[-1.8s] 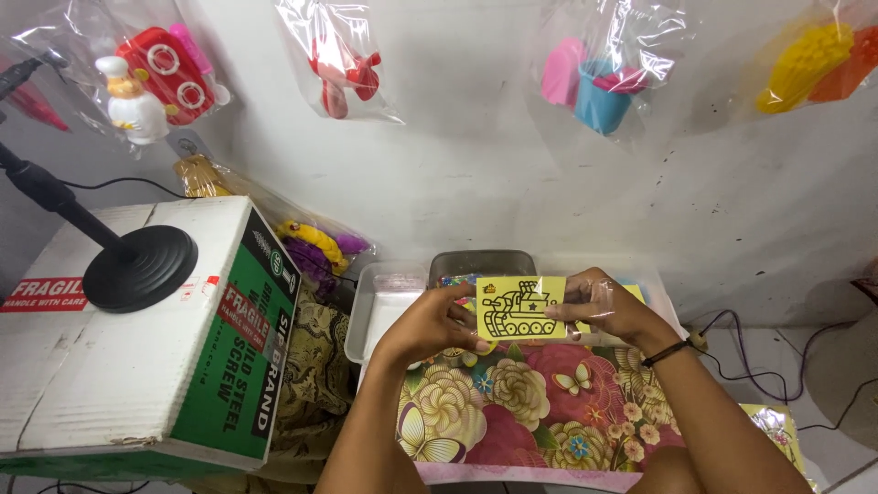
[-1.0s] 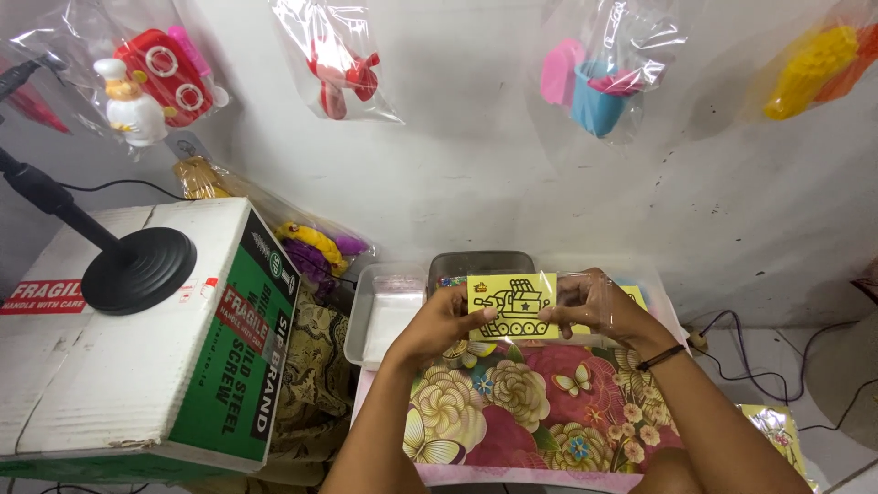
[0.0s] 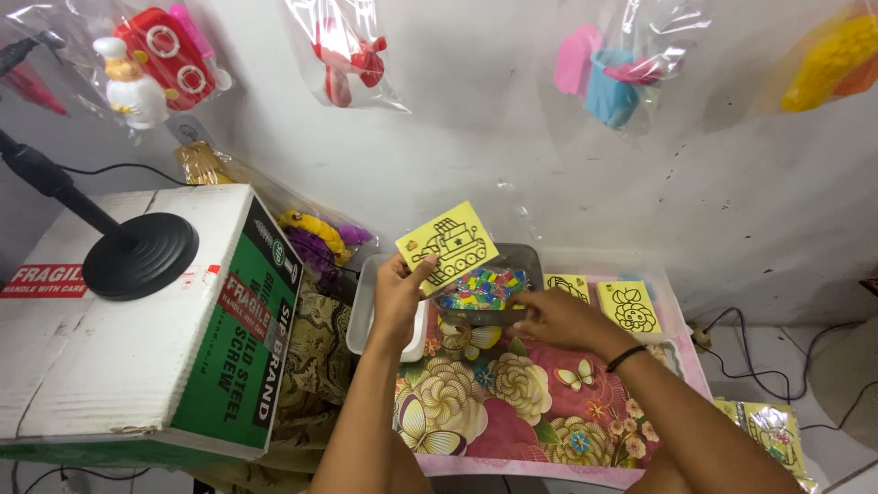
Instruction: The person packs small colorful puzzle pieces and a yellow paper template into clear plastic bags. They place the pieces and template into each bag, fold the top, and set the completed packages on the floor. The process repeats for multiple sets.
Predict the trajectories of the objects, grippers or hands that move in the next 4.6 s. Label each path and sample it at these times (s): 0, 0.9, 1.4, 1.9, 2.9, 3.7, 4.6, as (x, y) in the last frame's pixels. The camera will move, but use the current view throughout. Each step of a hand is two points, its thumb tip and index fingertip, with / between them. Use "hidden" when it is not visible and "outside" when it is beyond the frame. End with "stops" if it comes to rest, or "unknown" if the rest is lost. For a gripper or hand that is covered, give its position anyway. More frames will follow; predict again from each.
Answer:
yellow tank card in clear plastic bag: (449, 248) (463, 252) (463, 254) (464, 254) (461, 253) (485, 267) (514, 302)
left hand: (435, 255)/(435, 256) (448, 260)/(450, 260) (448, 262)/(450, 261) (448, 261)/(449, 261) (445, 260)/(447, 261) (465, 276)/(464, 275) (494, 289)/(497, 291)
right hand: (520, 328)/(512, 312) (476, 342)/(474, 337) (475, 350)/(466, 338) (475, 338)/(472, 335) (524, 308)/(521, 306) (586, 250)/(577, 248) (540, 283)/(533, 274)

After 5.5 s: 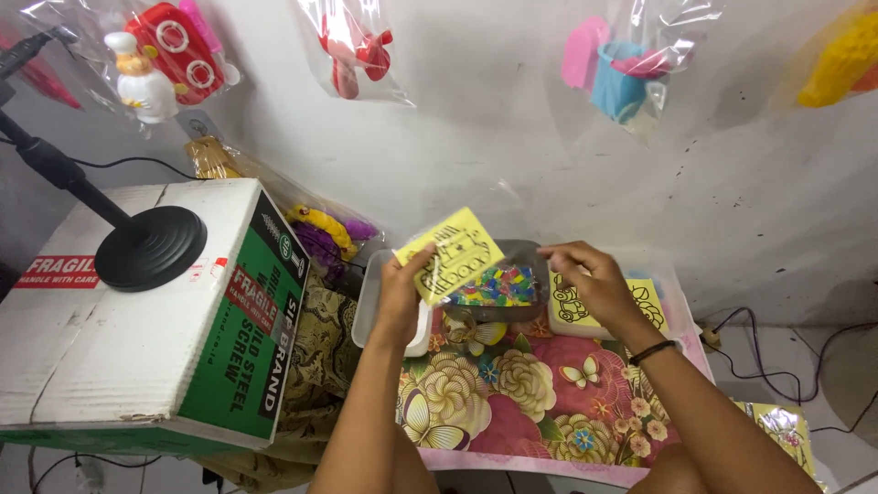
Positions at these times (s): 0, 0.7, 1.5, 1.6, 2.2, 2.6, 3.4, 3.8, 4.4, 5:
strip of small colorful pieces: hidden hidden hidden hidden hidden hidden hidden (513, 287) (523, 279) (541, 247)
right hand: (555, 257)/(544, 249) (505, 328)/(485, 285) (503, 320)/(504, 314) (500, 319)/(504, 313) (500, 318)/(500, 311) (501, 319)/(499, 313) (514, 314)/(506, 302) (534, 291)/(523, 288) (524, 284)/(527, 276) (544, 251)/(552, 239)

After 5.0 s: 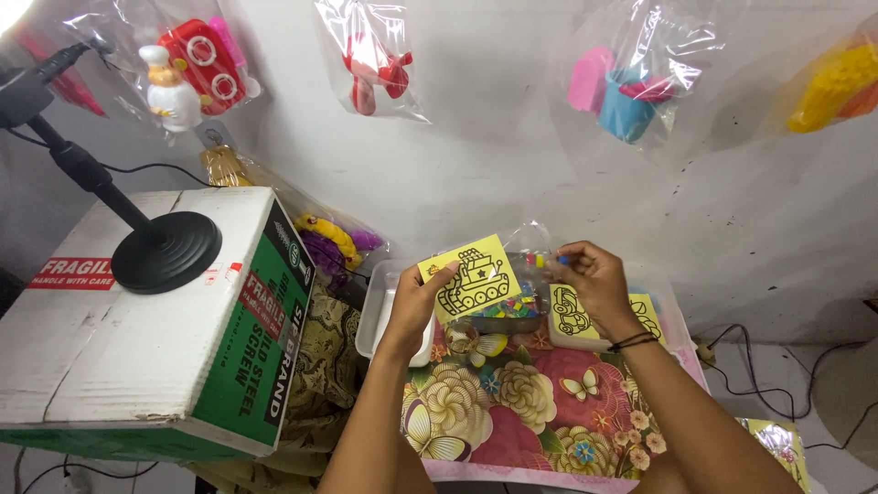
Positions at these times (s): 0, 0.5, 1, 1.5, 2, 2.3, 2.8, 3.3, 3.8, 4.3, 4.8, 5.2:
yellow tank card in clear plastic bag: (471, 277) (480, 290) (501, 299) (503, 305) (511, 310) (514, 311) (514, 319) (512, 315) (515, 319) (515, 317) (496, 274) (536, 294)
strip of small colorful pieces: (546, 259) (568, 265) (540, 298) (533, 308) (523, 318) (525, 316) (525, 317) (520, 318) (522, 319) (517, 322) (504, 276) (548, 298)
left hand: (454, 266)/(455, 266) (460, 275)/(463, 278) (485, 285)/(484, 290) (488, 287)/(489, 290) (500, 294)/(498, 300) (501, 299)/(500, 308) (503, 304)/(501, 311) (501, 302)/(500, 305) (502, 303)/(502, 309) (499, 301)/(498, 307) (476, 267)/(480, 275) (489, 271)/(483, 265)
right hand: (549, 263)/(556, 252) (578, 266)/(577, 255) (548, 294)/(555, 287) (532, 315)/(529, 290) (528, 325)/(524, 301) (524, 319)/(524, 305) (529, 301)/(540, 309) (528, 303)/(536, 304) (529, 300)/(538, 308) (527, 320)/(528, 307) (552, 273)/(576, 228) (572, 272)/(614, 207)

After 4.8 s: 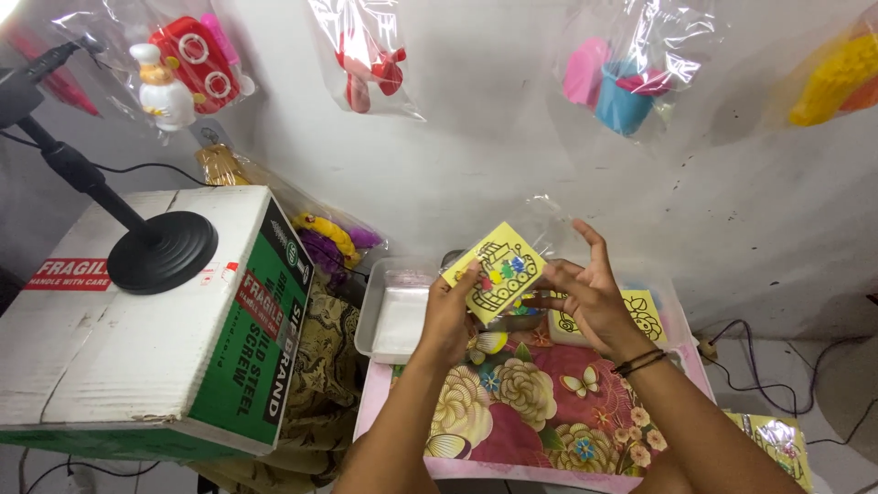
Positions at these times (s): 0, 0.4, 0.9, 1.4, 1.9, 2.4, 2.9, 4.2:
yellow tank card in clear plastic bag: (495, 270) (536, 290) (521, 314) (520, 300) (517, 298) (521, 312) (517, 312) (525, 298)
strip of small colorful pieces: (503, 272) (548, 294) (533, 330) (532, 310) (534, 319) (536, 328) (533, 324) (539, 306)
left hand: (475, 263)/(480, 271) (488, 268)/(482, 261) (484, 276)/(472, 258) (493, 283)/(491, 270) (491, 279)/(489, 283) (480, 264)/(476, 282) (489, 283)/(484, 268) (493, 279)/(494, 271)
right hand: (551, 269)/(576, 223) (571, 268)/(614, 201) (550, 290)/(548, 243) (553, 281)/(545, 263) (550, 283)/(546, 273) (552, 278)/(548, 277) (550, 282)/(545, 245) (529, 314)/(537, 233)

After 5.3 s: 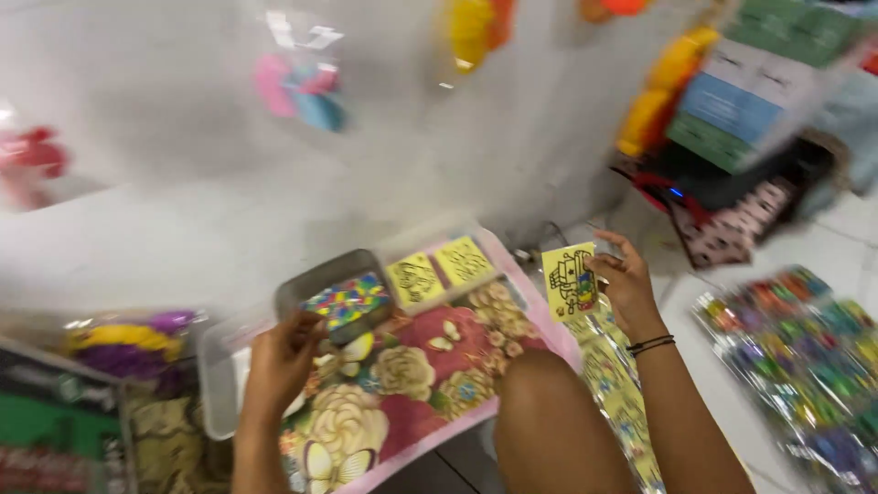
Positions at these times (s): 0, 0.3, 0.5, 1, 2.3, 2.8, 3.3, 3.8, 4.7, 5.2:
yellow tank card in clear plastic bag: (571, 279) (676, 369) (682, 407) (660, 398) (670, 359) (667, 387) (659, 383) (666, 398) (666, 398) hidden
strip of small colorful pieces: (584, 288) (686, 384) (691, 420) hidden hidden hidden hidden (672, 399) hidden hidden
left hand: (322, 331)/(323, 324) (329, 334)/(330, 323) (330, 327)/(329, 318) (330, 333)/(324, 327) (310, 336)/(312, 335) (319, 341)/(312, 338) (322, 341)/(315, 339) (325, 340)/(319, 338) (332, 340)/(327, 335) (269, 353)/(272, 343)
right hand: (590, 264)/(595, 235) (690, 353)/(700, 338) (693, 390)/(701, 374) (670, 389)/(677, 390) (679, 356)/(681, 346) (659, 386)/(667, 374) (645, 393)/(652, 376) (699, 420)/(695, 415) (661, 364)/(658, 352) (426, 342)/(430, 334)

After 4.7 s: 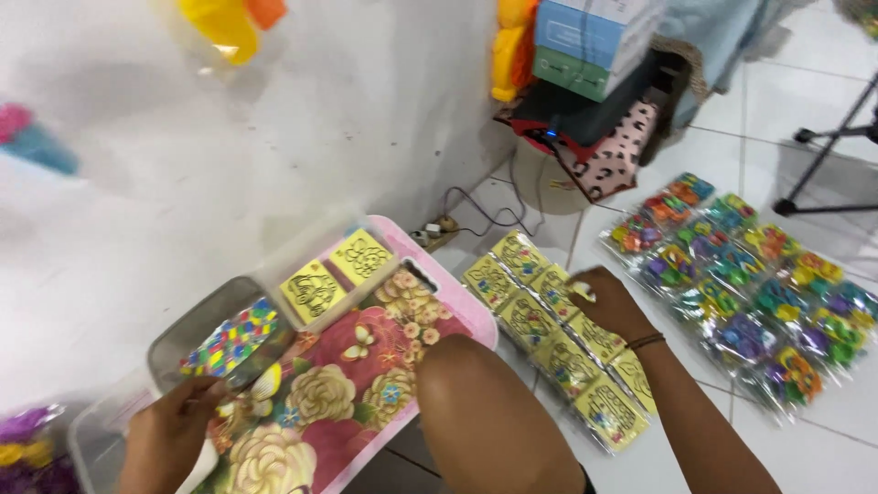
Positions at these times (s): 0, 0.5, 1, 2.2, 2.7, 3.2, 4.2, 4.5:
left hand: (214, 394)/(211, 389) (150, 431)/(155, 416) (181, 463)/(180, 465) (172, 455)/(164, 458) (197, 457)/(189, 446) (179, 441)/(171, 445) (170, 406)/(139, 400) (160, 431)/(158, 408)
right hand: (572, 298)/(567, 287) (296, 371)/(305, 358) (351, 404)/(358, 385) (288, 441)/(311, 418) (298, 445)/(320, 423) (291, 444)/(308, 429) (199, 374)/(198, 375) (198, 383)/(198, 385)

